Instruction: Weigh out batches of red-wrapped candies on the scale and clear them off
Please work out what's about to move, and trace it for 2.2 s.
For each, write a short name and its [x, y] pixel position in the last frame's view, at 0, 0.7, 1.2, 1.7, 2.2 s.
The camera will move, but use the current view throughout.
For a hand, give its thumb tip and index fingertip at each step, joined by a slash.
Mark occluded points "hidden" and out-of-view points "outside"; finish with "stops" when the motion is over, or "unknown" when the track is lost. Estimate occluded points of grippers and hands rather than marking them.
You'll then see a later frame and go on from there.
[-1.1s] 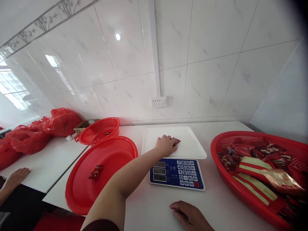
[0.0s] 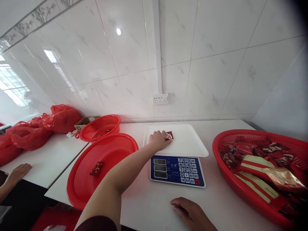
red plastic colander basket: [103, 170] [103, 170] [103, 170] [104, 167] [129, 138]
bunch of red-wrapped candies: [168, 137] [162, 134] [124, 163] [120, 156] hidden
left hand: [172, 140]/[165, 135] [163, 135]/[161, 131] [126, 156]/[122, 142] [120, 181]/[129, 161] [118, 147]/[121, 136]

